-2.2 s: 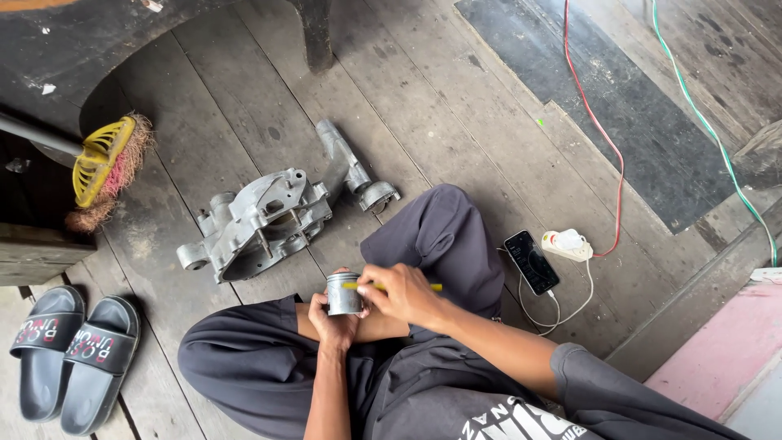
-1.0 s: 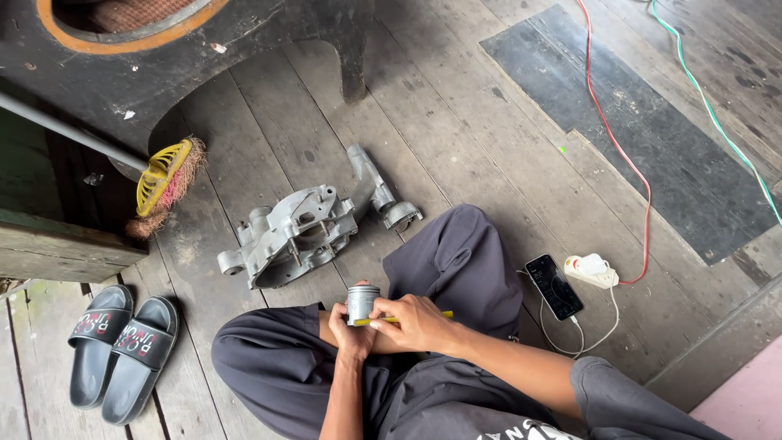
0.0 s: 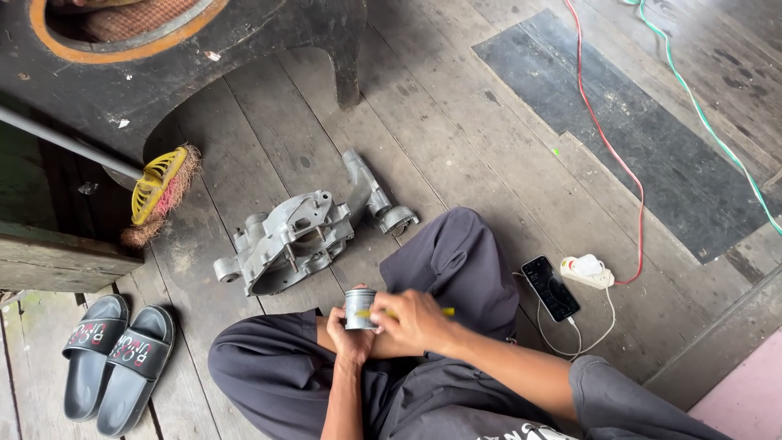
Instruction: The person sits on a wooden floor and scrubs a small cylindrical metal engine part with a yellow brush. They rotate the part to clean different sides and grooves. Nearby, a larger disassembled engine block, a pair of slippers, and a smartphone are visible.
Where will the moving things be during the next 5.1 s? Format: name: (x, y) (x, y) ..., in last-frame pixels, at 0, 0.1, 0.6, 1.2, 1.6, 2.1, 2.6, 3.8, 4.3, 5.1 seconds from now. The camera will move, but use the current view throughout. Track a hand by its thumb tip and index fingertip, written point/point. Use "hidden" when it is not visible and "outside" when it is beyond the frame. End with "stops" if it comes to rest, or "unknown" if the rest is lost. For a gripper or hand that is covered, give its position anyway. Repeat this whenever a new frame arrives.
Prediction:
silver metal piston: (360, 308) (358, 308) (358, 307) (358, 319) (360, 311) (357, 316) (358, 318) (353, 320) (349, 336) (356, 364)
small yellow brush: (402, 313) (400, 318) (400, 315) (401, 315) (399, 323) (404, 314) (409, 309) (404, 325) (397, 331) (398, 375)
left hand: (346, 310)/(363, 286) (346, 311)/(363, 285) (345, 309)/(362, 284) (343, 322)/(361, 293) (343, 317)/(360, 285) (339, 320)/(359, 289) (340, 321)/(361, 289) (333, 319)/(356, 292) (330, 341)/(353, 308) (329, 362)/(348, 340)
right hand: (378, 316)/(380, 318) (378, 323)/(377, 322) (377, 321)/(379, 317) (377, 318)/(378, 315) (375, 328)/(376, 324) (378, 317)/(382, 315) (382, 311)/(386, 311) (378, 327)/(379, 326) (372, 340)/(377, 336) (369, 379)/(372, 377)

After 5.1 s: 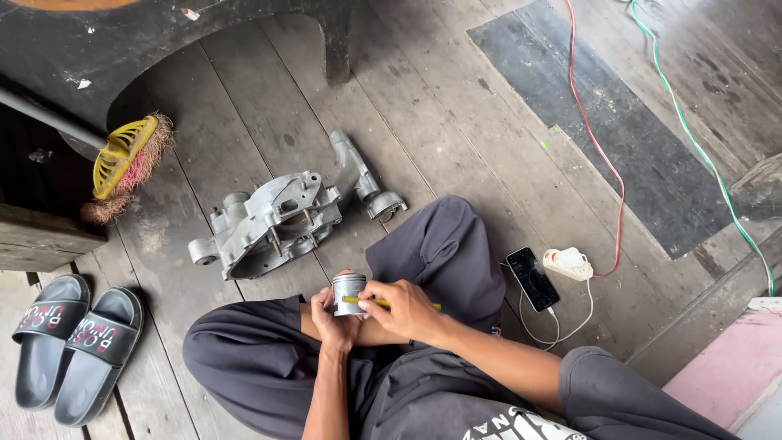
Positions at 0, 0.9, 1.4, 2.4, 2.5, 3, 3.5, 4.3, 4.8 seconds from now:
silver metal piston: (349, 293) (353, 279) stops
small yellow brush: (389, 303) (399, 282) (397, 285) (398, 292) (403, 283) (399, 287) (398, 289) (401, 276) (396, 288)
left hand: (325, 290)/(344, 272) (331, 269)/(354, 251) stops
right hand: (363, 304)/(365, 302) (373, 283)/(374, 282) (372, 287)/(372, 283) (374, 293)/(374, 288) (377, 282)/(377, 276) (375, 288)/(375, 286) (373, 290)/(374, 287) (377, 275)/(377, 271) (369, 290)/(371, 288)

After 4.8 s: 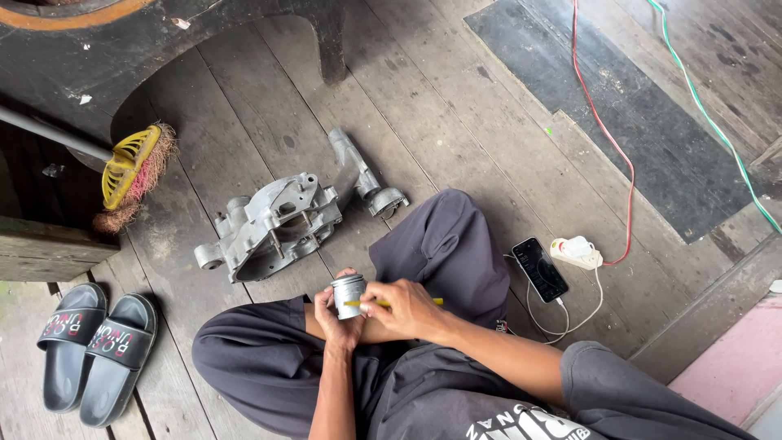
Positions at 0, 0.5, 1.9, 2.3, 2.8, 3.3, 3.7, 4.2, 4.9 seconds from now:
small yellow brush: (391, 303) (389, 307) (389, 285) (384, 309) (389, 290) (389, 294) (387, 300) (385, 298) (391, 308)
left hand: (327, 288)/(350, 269) (328, 288)/(349, 269) (330, 289)/(341, 285) (326, 285)/(337, 280) (330, 285)/(345, 282) (331, 287)/(346, 283) (327, 290)/(336, 286) stops
right hand: (365, 307)/(366, 306) (364, 311)/(365, 309) (365, 287)/(364, 285) (360, 313)/(361, 310) (362, 292)/(364, 289) (364, 297)/(364, 293) (362, 304)/(362, 302) (362, 300)/(360, 297) (365, 314)/(367, 312)

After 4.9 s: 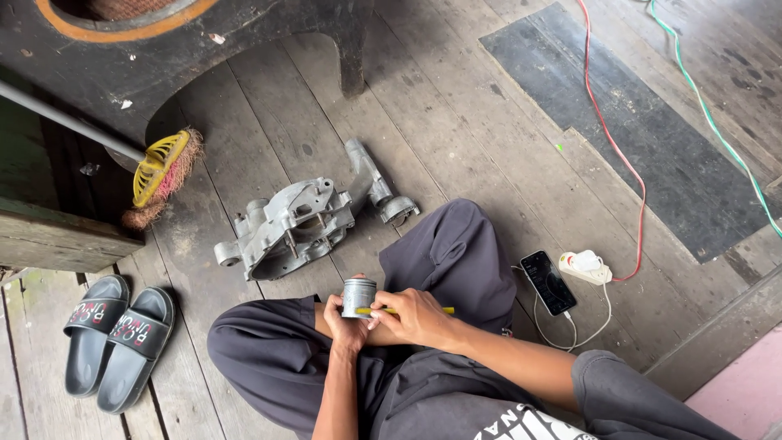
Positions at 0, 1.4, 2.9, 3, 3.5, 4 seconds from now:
silver metal piston: (358, 298) (356, 298) (316, 321) (308, 330) (320, 312) (315, 268)
small yellow brush: (402, 310) (398, 309) (382, 311) (382, 310) (411, 283) (415, 241)
left hand: (340, 294)/(350, 290) (338, 294)/(348, 287) (290, 324)/(314, 281) (280, 335)/(301, 287) (285, 325)/(320, 261) (274, 282)/(317, 210)
right hand: (377, 315)/(379, 313) (373, 312)/(375, 311) (355, 327)/(352, 317) (352, 331)/(351, 317) (378, 315)/(375, 301) (376, 268)/(375, 252)

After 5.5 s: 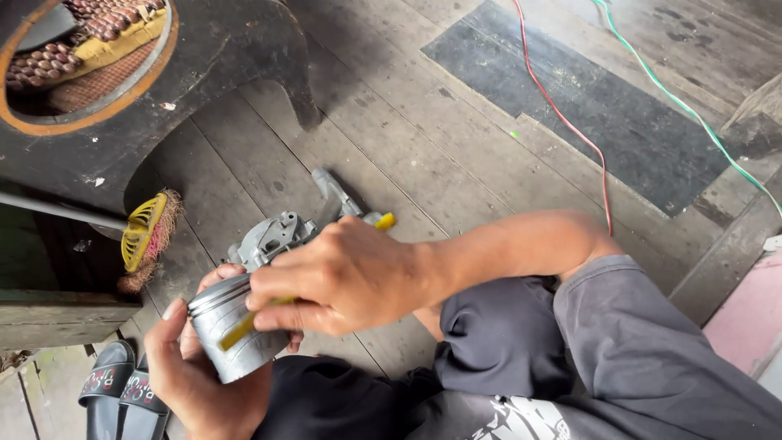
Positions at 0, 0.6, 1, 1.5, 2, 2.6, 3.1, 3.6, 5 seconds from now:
silver metal piston: (238, 326) (264, 334) (256, 309) (292, 316) (271, 330) (301, 325) (267, 338) (274, 337) (272, 333)
small yellow brush: (303, 286) (331, 291) (319, 266) (336, 268) (350, 267) (351, 297) (354, 293) (347, 288) (350, 309)
left hand: (177, 306)/(237, 268) (200, 313)/(263, 277) (180, 287)/(250, 239) (237, 299)/(284, 256) (208, 327)/(250, 266) (256, 315)/(293, 272) (211, 326)/(264, 268) stops
right hand: (265, 319)/(267, 302) (300, 316)/(297, 308) (266, 290)/(269, 287) (290, 297)/(299, 289) (307, 298)/(311, 286) (307, 332)/(316, 327) (315, 329)/(300, 319) (305, 317)/(308, 306) (311, 352)/(309, 340)

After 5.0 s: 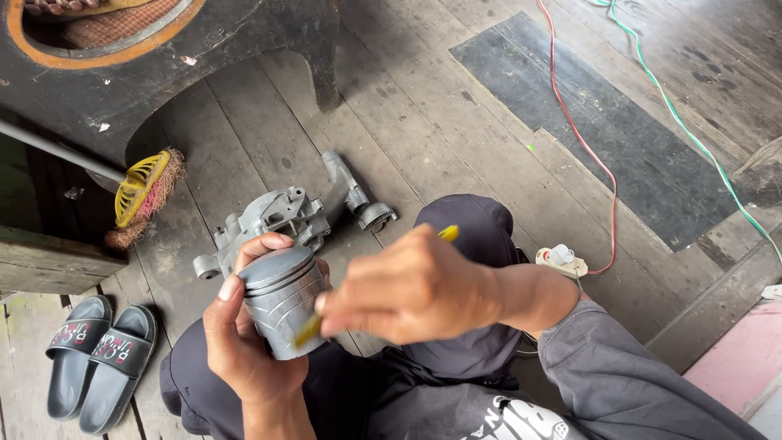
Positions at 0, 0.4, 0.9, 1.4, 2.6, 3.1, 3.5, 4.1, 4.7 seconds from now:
silver metal piston: (287, 302) (292, 305) (289, 308) (289, 306) (273, 279) (282, 286) (277, 288) (285, 292) (292, 306)
small yellow brush: (373, 287) (374, 265) (373, 257) (373, 260) (365, 266) (365, 267) (370, 271) (372, 240) (383, 270)
left hand: (229, 290)/(282, 241) (230, 289)/(287, 241) (231, 292)/(286, 242) (230, 289)/(285, 244) (240, 303)/(268, 246) (248, 299)/(261, 231) (242, 302)/(254, 230) (249, 308)/(259, 233) (256, 324)/(271, 247)
right hand: (328, 325)/(329, 312) (325, 293)/(331, 287) (329, 280)/(335, 268) (332, 279)/(337, 264) (330, 297)/(324, 278) (327, 299)/(323, 286) (334, 310)/(338, 295) (329, 262)/(338, 247) (339, 291)/(346, 289)

